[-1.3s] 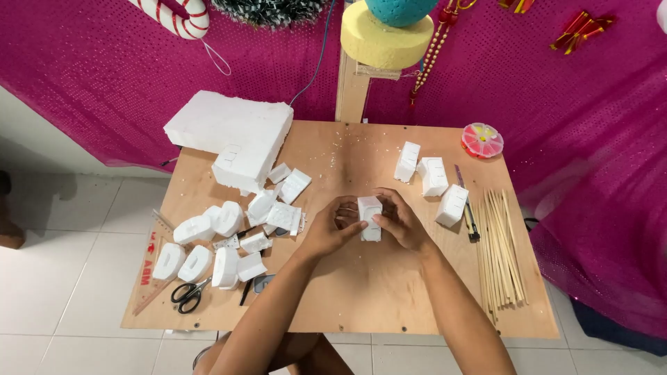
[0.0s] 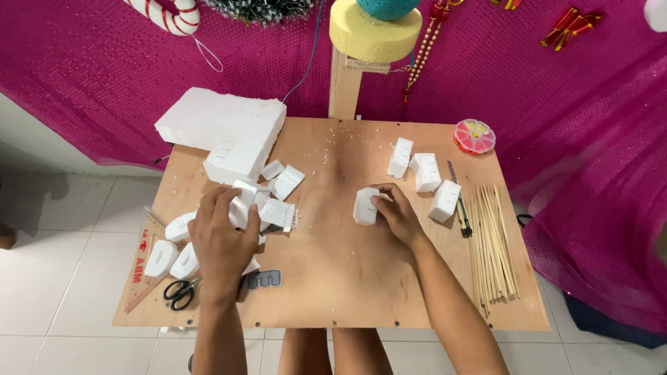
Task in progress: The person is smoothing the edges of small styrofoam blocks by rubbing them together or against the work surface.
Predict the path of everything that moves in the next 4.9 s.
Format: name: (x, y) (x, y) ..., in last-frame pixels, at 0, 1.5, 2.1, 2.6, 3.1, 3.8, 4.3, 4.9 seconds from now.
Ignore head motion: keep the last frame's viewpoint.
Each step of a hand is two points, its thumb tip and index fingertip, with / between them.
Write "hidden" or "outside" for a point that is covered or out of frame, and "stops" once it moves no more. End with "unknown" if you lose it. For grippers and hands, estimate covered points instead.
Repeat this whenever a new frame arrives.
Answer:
small styrofoam block marked with an E: (366, 206) (368, 207) (373, 202) (371, 188) (357, 163) stops
left hand: (254, 207)/(239, 193) (322, 202)/(322, 182) (337, 214)/(351, 212) (325, 202)/(335, 182) (323, 190)/(323, 165) (336, 193)/(331, 161) (340, 199)/(338, 166) (338, 199)/(337, 168)
right hand: (372, 198)/(371, 190) (375, 220)/(371, 197) (360, 217)/(382, 187) (370, 207)/(375, 185) (366, 176)/(367, 158) (369, 172)/(367, 154) stops

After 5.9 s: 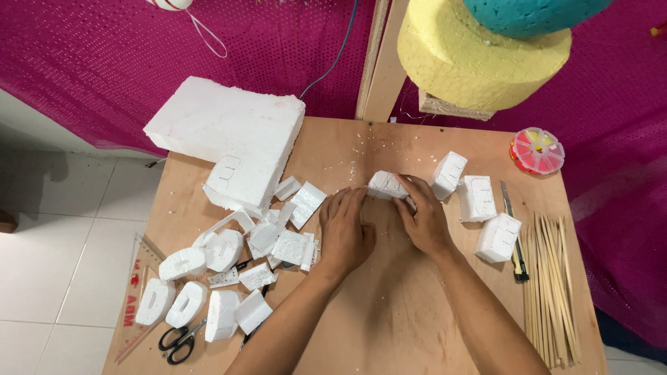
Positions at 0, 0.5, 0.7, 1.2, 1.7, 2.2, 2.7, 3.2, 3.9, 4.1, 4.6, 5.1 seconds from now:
right hand: (397, 199)/(395, 173) (396, 202)/(395, 176) (396, 201)/(396, 177) (396, 203)/(396, 179) (396, 205)/(396, 180) (395, 206)/(396, 183) stops

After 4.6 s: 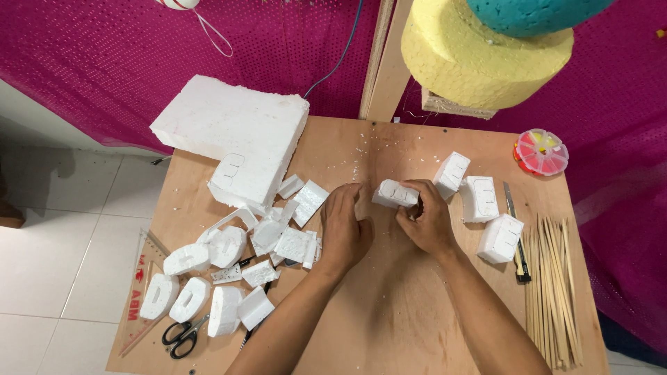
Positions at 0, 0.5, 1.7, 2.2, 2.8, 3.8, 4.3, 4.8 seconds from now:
small styrofoam block marked with an E: (395, 195) (397, 196) (404, 204) (417, 198) (417, 198) (403, 182) (396, 182) (393, 185)
tiny styrofoam sliver: hidden hidden (376, 201) (374, 204) (370, 203) (336, 203) (317, 203) (317, 203)
left hand: (359, 220)/(361, 186) (359, 221)/(361, 186) (377, 213)/(366, 198) (383, 210)/(368, 206) (373, 208)/(368, 206) (319, 200)/(330, 191) (351, 220)/(339, 165) (360, 221)/(352, 175)
right hand: (402, 209)/(401, 186) (403, 210)/(401, 187) (412, 214)/(410, 192) (423, 207)/(427, 186) (423, 206)/(428, 187) (410, 198)/(416, 174) (403, 197)/(411, 174) (403, 200)/(406, 175)

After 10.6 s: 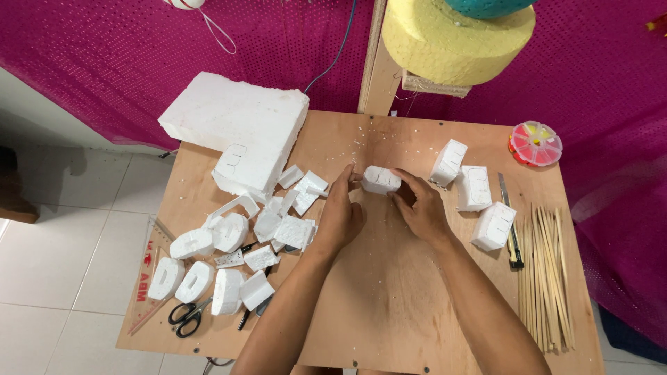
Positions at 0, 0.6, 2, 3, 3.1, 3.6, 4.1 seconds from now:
left hand: (353, 207)/(350, 166) (354, 208)/(350, 166) (354, 207)/(363, 175) stops

